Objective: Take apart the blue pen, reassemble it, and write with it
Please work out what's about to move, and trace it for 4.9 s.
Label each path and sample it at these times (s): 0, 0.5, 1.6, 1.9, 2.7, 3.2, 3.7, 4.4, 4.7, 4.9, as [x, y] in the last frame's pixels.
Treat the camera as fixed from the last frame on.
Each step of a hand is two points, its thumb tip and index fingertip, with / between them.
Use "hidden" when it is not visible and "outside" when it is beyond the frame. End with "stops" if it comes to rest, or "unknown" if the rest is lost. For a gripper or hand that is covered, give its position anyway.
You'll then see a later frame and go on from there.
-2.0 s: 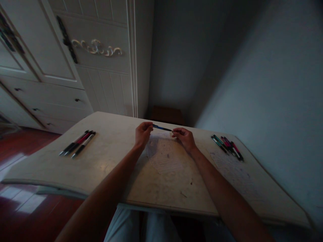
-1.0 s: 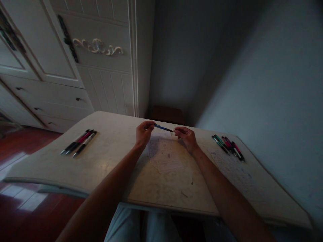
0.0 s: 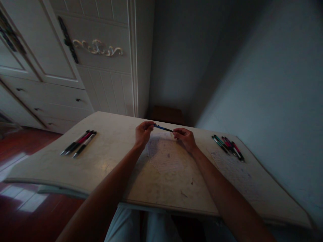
left hand: [154, 126]/[154, 124] [154, 127]/[153, 124] [157, 124]/[155, 125] [157, 128]/[155, 126] [157, 130]/[154, 123] [159, 129]/[157, 126] [160, 129]/[158, 125] [159, 128]/[158, 125] [157, 126]/[156, 123] [151, 122]/[148, 118]
right hand: [174, 133]/[174, 131] [174, 133]/[173, 131] [175, 130]/[175, 131] [174, 131]/[174, 132] [175, 130]/[174, 132] [175, 131]/[174, 132] [175, 131]/[175, 134] [176, 129]/[177, 137] [174, 129]/[175, 139] [176, 126]/[169, 140]

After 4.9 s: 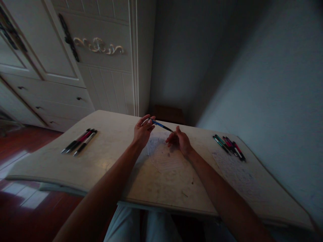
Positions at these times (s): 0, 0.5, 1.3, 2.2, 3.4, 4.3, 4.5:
blue pen: [161, 126] [144, 136] [146, 138] [151, 140] [151, 139] [159, 137] [160, 138]
left hand: [152, 121]/[149, 117] [144, 119]/[144, 121] [141, 122]/[145, 116] [148, 124]/[155, 119] [145, 119]/[154, 117] [151, 123]/[157, 119] [154, 125]/[161, 118]
right hand: [177, 126]/[170, 139] [180, 125]/[169, 138] [180, 125]/[169, 138] [180, 126]/[169, 138] [180, 126]/[169, 138] [166, 134]/[163, 135] [160, 142]/[163, 144]

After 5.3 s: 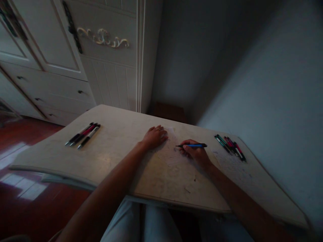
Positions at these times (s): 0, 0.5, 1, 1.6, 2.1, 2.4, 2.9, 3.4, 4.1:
blue pen: [192, 146] [193, 146] [193, 147] [193, 146] [193, 145] [194, 145] [199, 141] [200, 141] [197, 137]
left hand: [167, 137]/[167, 134] [166, 136]/[167, 133] [166, 136]/[166, 132] [167, 136]/[167, 132] [166, 137]/[167, 132] [167, 136]/[167, 132] [167, 137]/[167, 133] [174, 138]/[174, 133] [167, 196]/[172, 190]
right hand: [183, 145]/[182, 145] [185, 147]/[184, 149] [186, 147]/[185, 151] [186, 145]/[185, 149] [186, 145]/[184, 149] [185, 146]/[184, 150] [190, 140]/[188, 144] [194, 140]/[194, 132] [195, 142]/[192, 137]

